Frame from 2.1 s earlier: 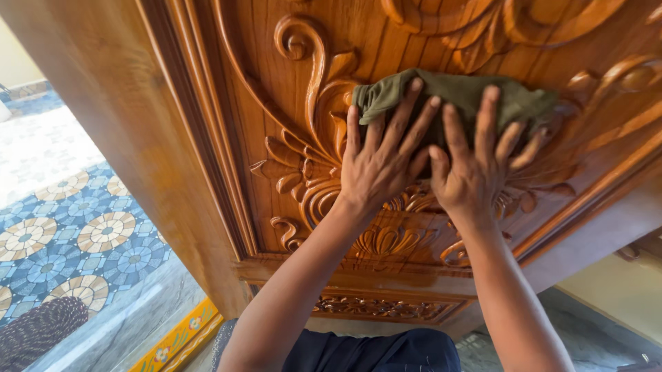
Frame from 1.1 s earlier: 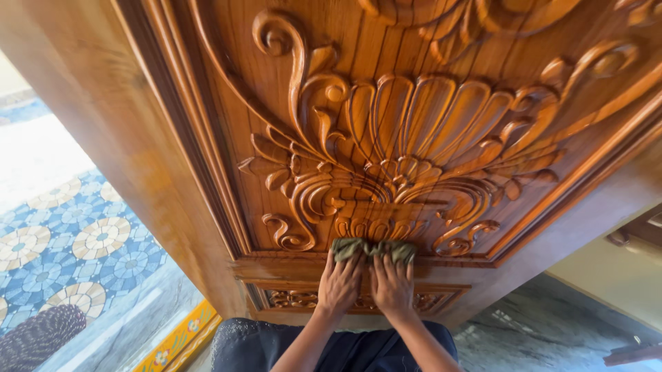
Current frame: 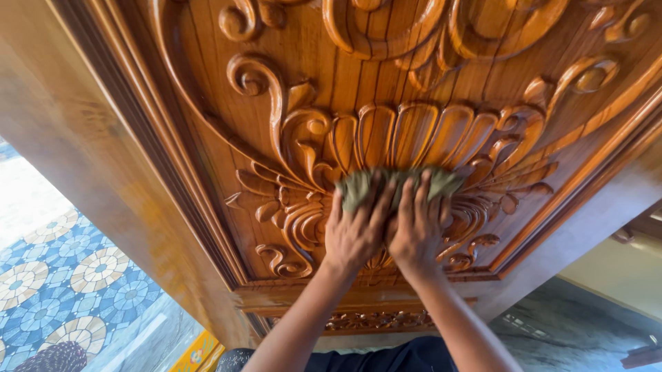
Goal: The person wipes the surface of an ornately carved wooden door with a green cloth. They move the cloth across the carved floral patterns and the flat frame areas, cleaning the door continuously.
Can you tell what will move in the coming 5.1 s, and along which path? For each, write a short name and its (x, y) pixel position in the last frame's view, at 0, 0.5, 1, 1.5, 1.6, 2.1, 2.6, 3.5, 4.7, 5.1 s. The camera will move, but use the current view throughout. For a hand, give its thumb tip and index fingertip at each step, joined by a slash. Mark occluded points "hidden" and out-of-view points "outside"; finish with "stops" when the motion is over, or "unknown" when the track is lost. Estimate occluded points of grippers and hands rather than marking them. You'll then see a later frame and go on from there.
olive green cloth: (398, 186) (374, 277) (392, 218) (227, 169) (184, 176) (317, 167) (566, 142) (467, 280) (316, 286) (458, 291)
left hand: (387, 212)/(391, 181) (357, 301)/(368, 278) (369, 245)/(377, 214) (212, 201)/(194, 158) (182, 200)/(140, 159) (341, 212)/(310, 147) (539, 187)/(582, 131) (447, 312)/(466, 290) (309, 320)/(313, 290) (434, 313)/(449, 294)
right hand: (401, 205)/(411, 177) (377, 299)/(380, 277) (384, 238)/(401, 209) (226, 197)/(222, 145) (185, 208)/(172, 152) (358, 181)/(334, 152) (580, 177)/(585, 136) (458, 305)/(473, 283) (343, 309)/(330, 288) (473, 309)/(479, 295)

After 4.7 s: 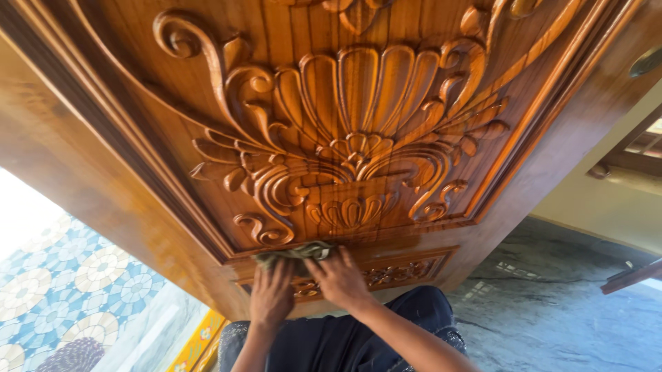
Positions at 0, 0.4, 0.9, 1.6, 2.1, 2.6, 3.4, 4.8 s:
olive green cloth: (293, 255) (431, 243) (416, 245) (245, 279) (340, 271) (446, 247) (215, 285) (4, 14)
left hand: (290, 288)/(290, 260) (411, 267)/(423, 247) (398, 270)/(411, 259) (239, 303)/(238, 275) (327, 295)/(325, 268) (418, 274)/(426, 247) (242, 291)/(211, 282) outside
right hand: (321, 274)/(305, 255) (447, 258)/(451, 245) (432, 251)/(435, 239) (277, 286)/(258, 272) (363, 275)/(346, 263) (465, 261)/(463, 238) (246, 294)/(228, 279) (263, 225)/(263, 196)

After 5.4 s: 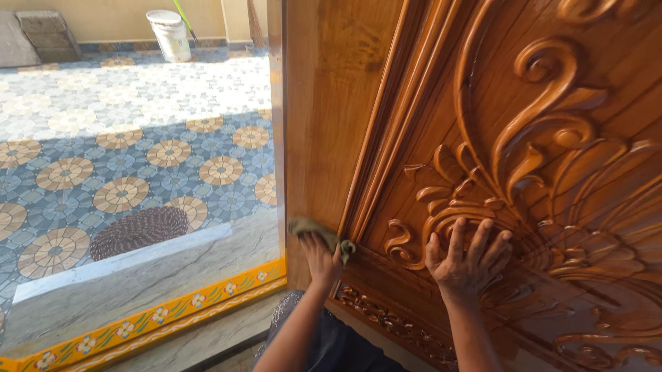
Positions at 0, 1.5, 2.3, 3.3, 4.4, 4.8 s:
olive green cloth: (322, 237) hidden (347, 240) outside (597, 260) (585, 191)
right hand: (435, 237)/(461, 218) (437, 240)/(464, 221) (439, 240)/(468, 221) (446, 245)/(476, 228) (640, 307)/(649, 303) (538, 201)/(614, 183)

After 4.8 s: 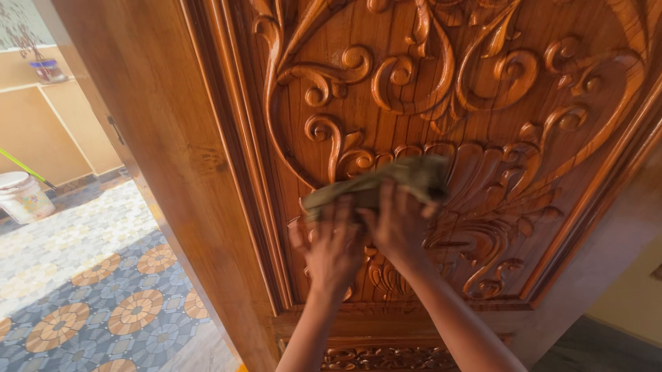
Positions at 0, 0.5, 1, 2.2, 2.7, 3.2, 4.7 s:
olive green cloth: (378, 188) (290, 120) (537, 148) (372, 74) (597, 75) hidden (527, 286)
left hand: (352, 233)/(344, 200) (332, 230)/(314, 207) (354, 228)/(332, 203) (348, 230)/(329, 206) (348, 228)/(328, 203) (340, 227)/(319, 200) (343, 226)/(318, 201)
right hand: (360, 206)/(389, 176) (281, 167)/(265, 119) (499, 174)/(533, 136) (374, 95)/(365, 66) (586, 89)/(619, 42) unknown

